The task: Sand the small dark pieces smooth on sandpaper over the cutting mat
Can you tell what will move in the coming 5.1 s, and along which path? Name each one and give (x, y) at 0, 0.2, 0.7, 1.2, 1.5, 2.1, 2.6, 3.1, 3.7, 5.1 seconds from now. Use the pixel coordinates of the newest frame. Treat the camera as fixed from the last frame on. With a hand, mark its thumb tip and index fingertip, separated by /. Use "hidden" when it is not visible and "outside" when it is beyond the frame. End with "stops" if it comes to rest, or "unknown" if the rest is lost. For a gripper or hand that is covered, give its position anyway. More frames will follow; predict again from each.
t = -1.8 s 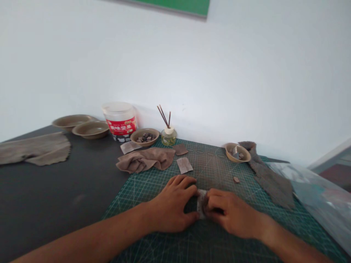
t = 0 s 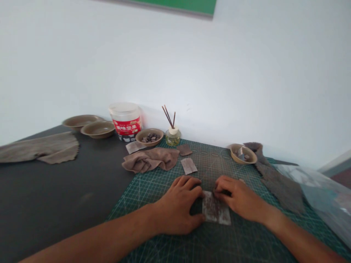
small dark piece: (216, 194) (208, 204) (215, 210) (216, 194) (216, 192) (210, 204) (211, 208) (212, 196) (208, 200) (216, 197)
right hand: (215, 203)/(218, 208) (214, 206)/(217, 211) (216, 213)/(218, 219) (217, 205)/(218, 210) (218, 202)/(220, 207) (215, 208)/(217, 211) (214, 208)/(216, 212) (214, 205)/(217, 210) (215, 208)/(217, 213) (216, 208)/(219, 213)

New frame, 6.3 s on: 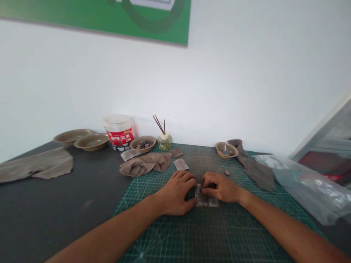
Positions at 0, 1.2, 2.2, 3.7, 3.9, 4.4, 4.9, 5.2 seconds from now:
small dark piece: (202, 190) (202, 190) (207, 195) (205, 202) (200, 215) (206, 213) (205, 218) (199, 227)
worn square of sandpaper: (206, 197) (201, 196) (205, 200) (208, 207) (202, 219) (205, 221) (207, 232) (206, 236)
left hand: (195, 203)/(198, 191) (201, 194)/(199, 184) (195, 191)/(198, 176) (201, 214)/(201, 201) (199, 224)/(199, 207) (191, 225)/(195, 210) (193, 236)/(195, 225) (194, 242)/(195, 228)
right hand: (203, 191)/(205, 191) (198, 192)/(198, 184) (207, 194)/(202, 188) (210, 195)/(206, 192) (204, 219)/(200, 211) (205, 218)/(205, 216) (205, 221)/(204, 219) (201, 229)/(200, 228)

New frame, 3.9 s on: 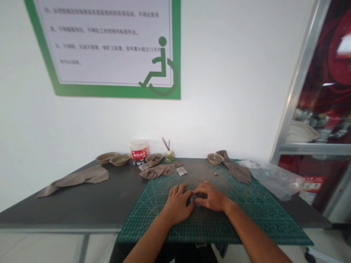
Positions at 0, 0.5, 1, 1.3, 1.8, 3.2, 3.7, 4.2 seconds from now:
small dark piece: (194, 198) (198, 198) (197, 200) (193, 205) (198, 198) (195, 206) stops
worn square of sandpaper: (195, 200) (198, 202) (198, 206) (197, 207) (198, 205) (198, 205) (198, 205) (195, 207)
left hand: (193, 203)/(194, 194) (188, 205)/(191, 197) (189, 209)/(190, 204) (189, 211)/(190, 205) (187, 214)/(190, 203) stops
right hand: (196, 199)/(194, 195) (197, 200)/(197, 199) (197, 201)/(197, 201) (195, 206)/(194, 205) (197, 204)/(195, 202) (248, 225)/(247, 225) (215, 211)/(211, 207) (196, 210)/(194, 210)

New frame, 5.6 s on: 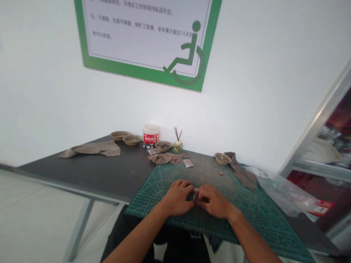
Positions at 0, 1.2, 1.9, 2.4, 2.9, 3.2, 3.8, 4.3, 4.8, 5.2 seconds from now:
small dark piece: (197, 199) (201, 197) (200, 197) (202, 193) (202, 192) (203, 191) (202, 196) (204, 191) (203, 200) (201, 199)
right hand: (199, 201)/(200, 202) (201, 197)/(202, 198) (201, 198)/(203, 198) (202, 196)/(203, 197) (201, 194)/(203, 195) (203, 195)/(204, 195) (203, 197)/(204, 197) (203, 196)/(203, 196) (204, 200)/(205, 199) (203, 199)/(204, 199)

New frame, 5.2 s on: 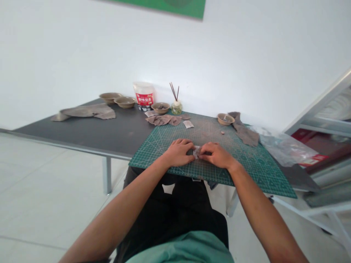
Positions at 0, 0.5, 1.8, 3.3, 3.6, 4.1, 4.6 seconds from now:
small dark piece: (199, 154) (202, 147) (202, 155) (201, 155) (199, 150) stops
left hand: (193, 158)/(196, 150) (193, 157)/(195, 149) (194, 157)/(194, 149) (194, 157)/(194, 149) (194, 156)/(194, 148) (188, 144)/(188, 140) (192, 143)/(192, 138)
right hand: (201, 154)/(201, 154) (201, 151)/(202, 152) (200, 155)/(202, 155) (200, 155)/(202, 155) (199, 147)/(199, 143) (248, 176)/(240, 178) (255, 193)/(246, 192)

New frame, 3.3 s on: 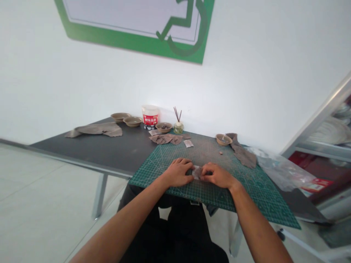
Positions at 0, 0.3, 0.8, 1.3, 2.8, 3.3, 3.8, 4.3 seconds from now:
small dark piece: (201, 174) (199, 168) (200, 167) (200, 167) (203, 171) (206, 173) stops
left hand: (194, 176)/(194, 167) (194, 175)/(194, 167) (189, 162)/(188, 159) (193, 161)/(192, 157) unknown
right hand: (200, 174)/(202, 174) (199, 165)/(199, 161) (247, 198)/(240, 200) (255, 218)/(246, 216) (197, 167)/(196, 162) (202, 161)/(203, 157) (203, 163)/(204, 158) (220, 193)/(219, 188)

